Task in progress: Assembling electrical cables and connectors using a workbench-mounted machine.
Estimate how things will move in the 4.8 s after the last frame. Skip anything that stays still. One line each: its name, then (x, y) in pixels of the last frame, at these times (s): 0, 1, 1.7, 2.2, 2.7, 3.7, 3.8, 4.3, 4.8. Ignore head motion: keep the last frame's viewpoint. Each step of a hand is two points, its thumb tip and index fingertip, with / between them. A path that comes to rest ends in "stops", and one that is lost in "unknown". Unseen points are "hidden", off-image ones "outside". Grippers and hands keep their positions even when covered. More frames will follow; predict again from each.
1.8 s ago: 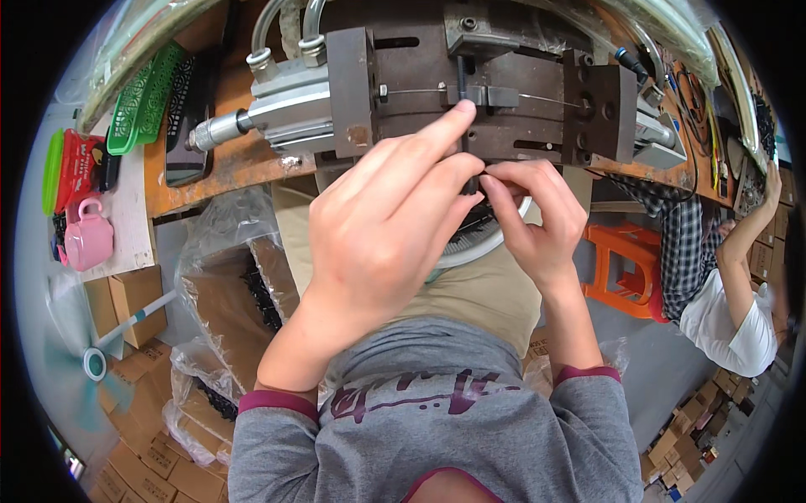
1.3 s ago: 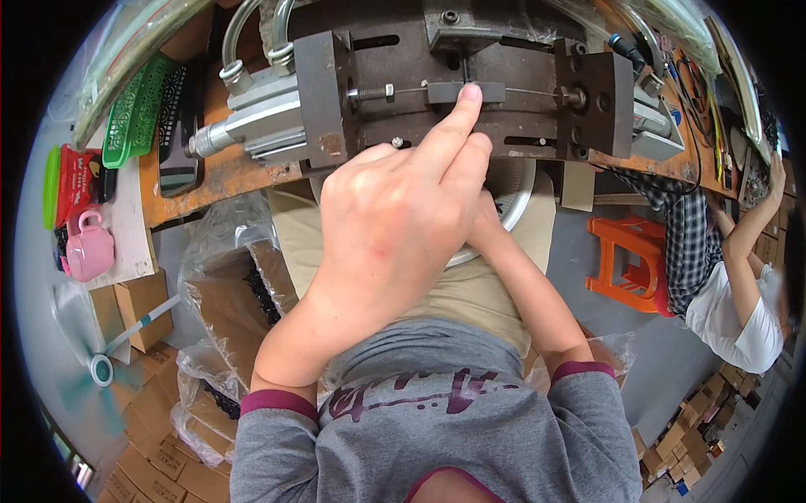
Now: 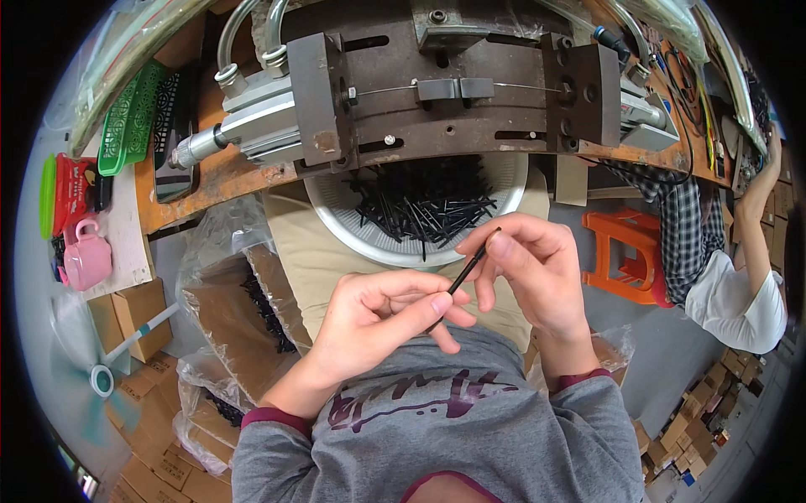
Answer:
black plastic stem connector: hidden hidden outside (429, 23) (459, 83) hidden hidden hidden hidden
black plastic stem connector: hidden hidden outside hidden (566, 62) (453, 81) (453, 81) hidden hidden
black plastic stem connector: hidden hidden hidden hidden hidden outside hidden (461, 65) (455, 78)
right hand: (486, 233)/(458, 244) (501, 225)/(490, 209) outside unknown

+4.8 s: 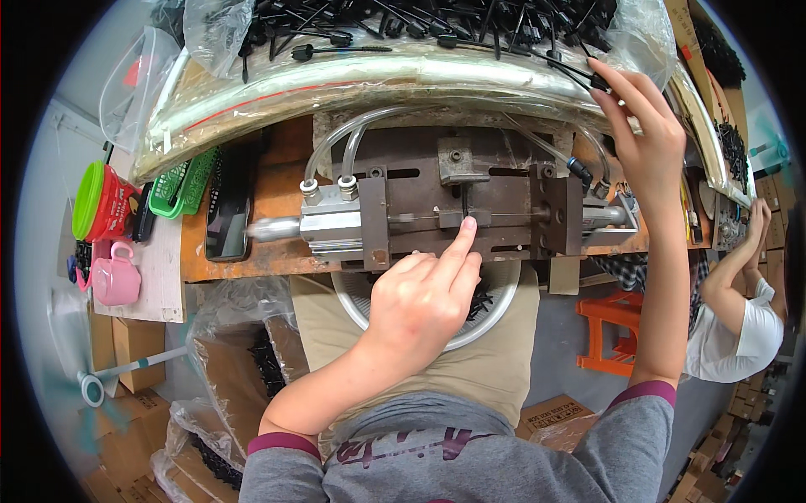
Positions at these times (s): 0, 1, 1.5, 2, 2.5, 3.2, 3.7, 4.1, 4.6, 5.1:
black plastic stem connector: (579, 73) (554, 256) (518, 266) (466, 205) (471, 237) hidden hidden hidden hidden hidden
black plastic stem connector: (327, 50) (327, 50) (327, 50) (337, 49) (443, 202) (466, 201) (463, 203) hidden hidden hidden
black plastic stem connector: hidden hidden hidden hidden hidden hidden (498, 211) (498, 211) (518, 183) (463, 212)
bunch of black stem connectors: hidden hidden hidden hidden hidden (509, 27) (576, 16) (617, 29) (643, 45) (606, 195)
left hand: (469, 282)/(467, 261) (472, 294)/(466, 272) (457, 245)/(456, 208) (318, 58)/(323, 45) (450, 293)/(437, 250) (466, 284)/(464, 265) (463, 283)/(464, 266) (470, 244)/(486, 210) (485, 213)/(514, 178) (453, 296)/(459, 273)
right hand: (595, 92)/(591, 60) (515, 296)/(542, 264) (501, 293)/(512, 264) (476, 285)/(470, 264) (588, 47)/(574, 2) (516, 40)/(488, 7) (532, 14)/(533, 9) (571, 3)/(577, 8) (624, 27)/(613, 18) (592, 184)/(587, 166)

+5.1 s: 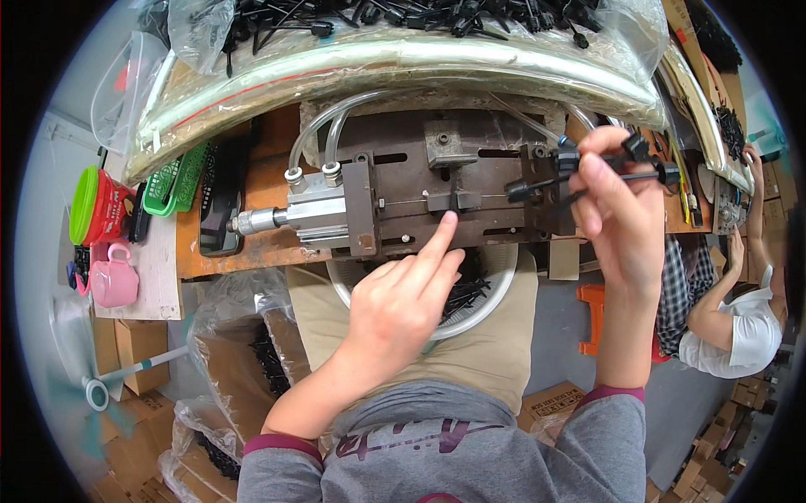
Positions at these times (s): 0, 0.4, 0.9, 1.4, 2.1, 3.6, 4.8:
bunch of black stem connectors: (598, 172) (584, 223) (596, 216) (570, 246) (588, 238) hidden hidden
black plastic stem connector: hidden hidden (475, 247) (455, 189) hidden hidden hidden
black plastic stem connector: hidden hidden hidden hidden hidden (570, 264) (459, 209)
left hand: (446, 282)/(450, 258) (457, 269)/(459, 242) (459, 315)/(466, 284) (457, 272)/(464, 245) (459, 276)/(458, 254) (455, 265)/(458, 239) (434, 82)/(416, 49)
right hand: (583, 161)/(577, 143) (573, 212)/(568, 213) (588, 198)/(583, 194) (540, 246)/(546, 242) (559, 244)/(559, 213) (529, 311)/(571, 253) (518, 112)/(522, 89)

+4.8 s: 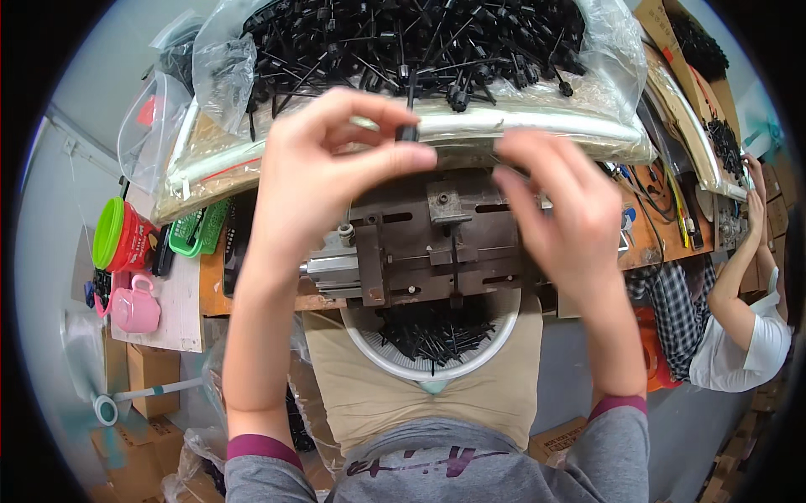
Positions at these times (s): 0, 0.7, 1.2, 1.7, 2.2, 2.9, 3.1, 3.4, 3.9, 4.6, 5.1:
black plastic stem connector: (409, 111) (454, 248) (454, 238) hidden hidden hidden hidden hidden hidden hidden hidden
bunch of black stem connectors: hidden (444, 82) (555, 35) (511, 240) (560, 251) (549, 280) (549, 268) (583, 251) (577, 298) (510, 332) (550, 320)
black plastic stem connector: hidden hidden hidden (474, 290) (445, 261) (452, 240) (453, 271) hidden hidden hidden hidden
black plastic stem connector: hidden hidden hidden hidden hidden hidden (514, 308) (476, 284) (454, 244) hidden hidden
black plastic stem connector: hidden hidden hidden hidden hidden hidden hidden hidden hidden (490, 343) (454, 246)
left hand: (429, 156)/(413, 124) (457, 324)/(455, 304) (464, 319)/(460, 296) (462, 322)/(473, 271) (434, 341)/(443, 314) (459, 329)/(469, 277) (469, 363)/(493, 326) (466, 360)/(466, 334) (460, 311)/(457, 292) (488, 362)/(488, 318) (457, 320)/(462, 296)
right hand: (504, 173)/(505, 153) (466, 79)/(441, 65) (537, 29)/(530, 29) (485, 264)/(474, 259) (560, 247)/(547, 240) (549, 279)/(534, 274) (540, 273)/(526, 273) (580, 248)/(569, 239) (545, 287)/(557, 271) (492, 325)/(496, 289) (521, 299)/(527, 279)

